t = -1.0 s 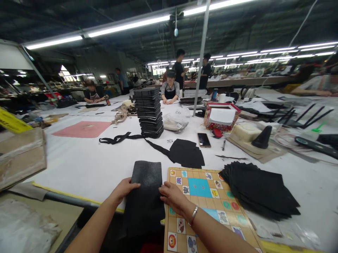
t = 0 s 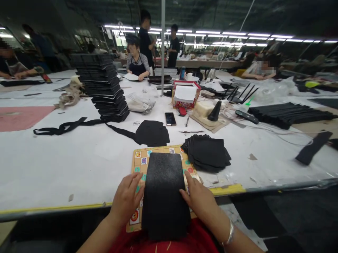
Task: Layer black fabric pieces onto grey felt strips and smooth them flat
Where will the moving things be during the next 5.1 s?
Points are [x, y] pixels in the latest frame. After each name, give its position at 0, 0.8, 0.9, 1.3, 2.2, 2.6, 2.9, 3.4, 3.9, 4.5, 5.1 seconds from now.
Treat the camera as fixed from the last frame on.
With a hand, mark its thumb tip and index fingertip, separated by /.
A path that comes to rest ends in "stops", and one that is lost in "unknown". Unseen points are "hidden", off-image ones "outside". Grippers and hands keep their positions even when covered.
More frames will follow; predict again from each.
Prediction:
black fabric panel with grey felt-like section: [165, 195] [164, 191] [164, 190] [164, 188] [164, 185] [164, 185] [164, 186] [166, 188] stops
left hand: [144, 188]/[145, 176] [153, 199]/[155, 198] [153, 198]/[155, 197] [153, 199]/[154, 192] [152, 201]/[150, 190] [152, 201]/[149, 190] [154, 198]/[150, 184] [152, 197]/[152, 188] [156, 198]/[157, 185] [165, 206]/[164, 185] [155, 196]/[155, 187]
right hand: [181, 189]/[181, 173] [163, 187]/[163, 188] [162, 186]/[162, 186] [163, 186]/[162, 186] [158, 185]/[154, 184] [158, 188]/[153, 187] [158, 191]/[153, 188] [163, 189]/[158, 187] [178, 187]/[172, 185] [186, 189]/[179, 183] [167, 182]/[164, 182]

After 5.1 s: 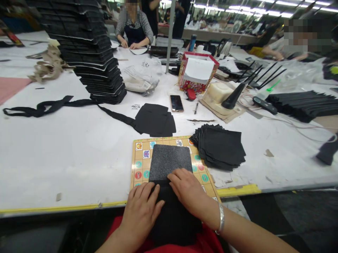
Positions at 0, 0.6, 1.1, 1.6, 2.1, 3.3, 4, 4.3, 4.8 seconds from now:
left hand: [161, 198]/[160, 186] [160, 196]/[161, 186] [159, 198]/[159, 186] [160, 198]/[157, 182] [160, 195]/[157, 182] [172, 204]/[171, 180] [167, 200]/[161, 182] [166, 200]/[161, 182] [162, 198]/[160, 183]
right hand: [174, 182]/[171, 181] [179, 185]/[180, 182] [163, 183]/[159, 182] [163, 187]/[158, 182] [167, 188]/[162, 184] [204, 188]/[194, 182] [174, 178]/[173, 178] [173, 179]/[171, 179] [170, 176]/[170, 180]

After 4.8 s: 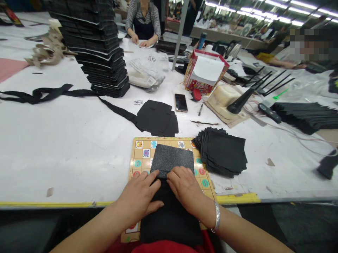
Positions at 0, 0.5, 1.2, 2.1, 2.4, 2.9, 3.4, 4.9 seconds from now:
left hand: [160, 201]/[159, 185] [157, 206]/[160, 184] [159, 206]/[160, 184] [164, 203]/[157, 180] [153, 194]/[147, 178] [165, 200]/[162, 183] [172, 205]/[172, 180] [165, 200]/[159, 182]
right hand: [170, 179]/[169, 183] [170, 187]/[169, 184] [181, 192]/[186, 183] [165, 186]/[159, 180] [164, 186]/[158, 181] [193, 186]/[183, 181] [200, 190]/[190, 183] [170, 179]/[175, 177]

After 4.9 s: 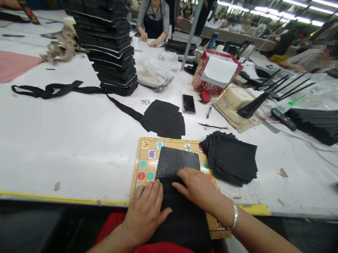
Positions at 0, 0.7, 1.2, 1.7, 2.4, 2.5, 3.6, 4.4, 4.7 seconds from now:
left hand: [169, 205]/[164, 186] [169, 204]/[164, 183] [168, 195]/[163, 179] [174, 199]/[174, 181] [179, 206]/[181, 181] [179, 206]/[182, 181] [176, 204]/[170, 183] [174, 204]/[168, 181] [173, 200]/[166, 177]
right hand: [176, 183]/[180, 181] [171, 187]/[164, 180] [173, 188]/[168, 183] [200, 191]/[190, 185] [207, 196]/[196, 187] [213, 194]/[203, 186] [179, 179]/[178, 181] [174, 182]/[168, 175] [172, 183]/[167, 178]

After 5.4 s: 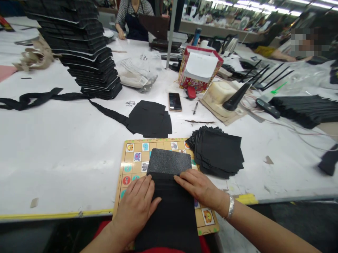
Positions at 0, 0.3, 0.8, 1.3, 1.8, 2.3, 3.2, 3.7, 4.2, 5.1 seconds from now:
left hand: [159, 196]/[156, 182] [164, 199]/[162, 177] [165, 202]/[162, 178] [164, 203]/[159, 179] [162, 198]/[156, 179] [161, 197]/[156, 179] [162, 197]/[155, 178] [154, 185]/[149, 170] [164, 191]/[161, 174] [168, 198]/[165, 175]
right hand: [182, 184]/[174, 178] [187, 186]/[178, 181] [194, 188]/[185, 182] [180, 192]/[172, 181] [170, 177]/[169, 176] [175, 181]/[180, 175] [162, 180]/[157, 175] [162, 179]/[157, 175] [189, 182]/[181, 177] [179, 187]/[173, 176]

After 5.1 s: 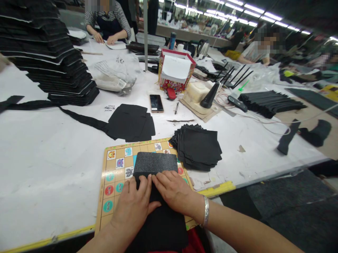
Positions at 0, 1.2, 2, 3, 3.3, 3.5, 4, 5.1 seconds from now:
black fabric panel with grey felt-like section: [157, 199] [156, 193] [155, 194] [159, 197] [159, 198] [158, 199] [158, 196] [158, 190]
left hand: [155, 199]/[150, 177] [151, 194]/[145, 176] [148, 189]/[141, 171] [156, 190]/[151, 171] [159, 196]/[154, 173] [161, 197]/[156, 173] [154, 192]/[146, 174] [153, 190]/[146, 172]
right hand: [164, 186]/[157, 177] [150, 174]/[155, 172] [150, 179]/[145, 174] [172, 180]/[165, 175] [185, 181]/[177, 177] [182, 178]/[175, 174] [173, 176]/[167, 174] [151, 170]/[149, 170]

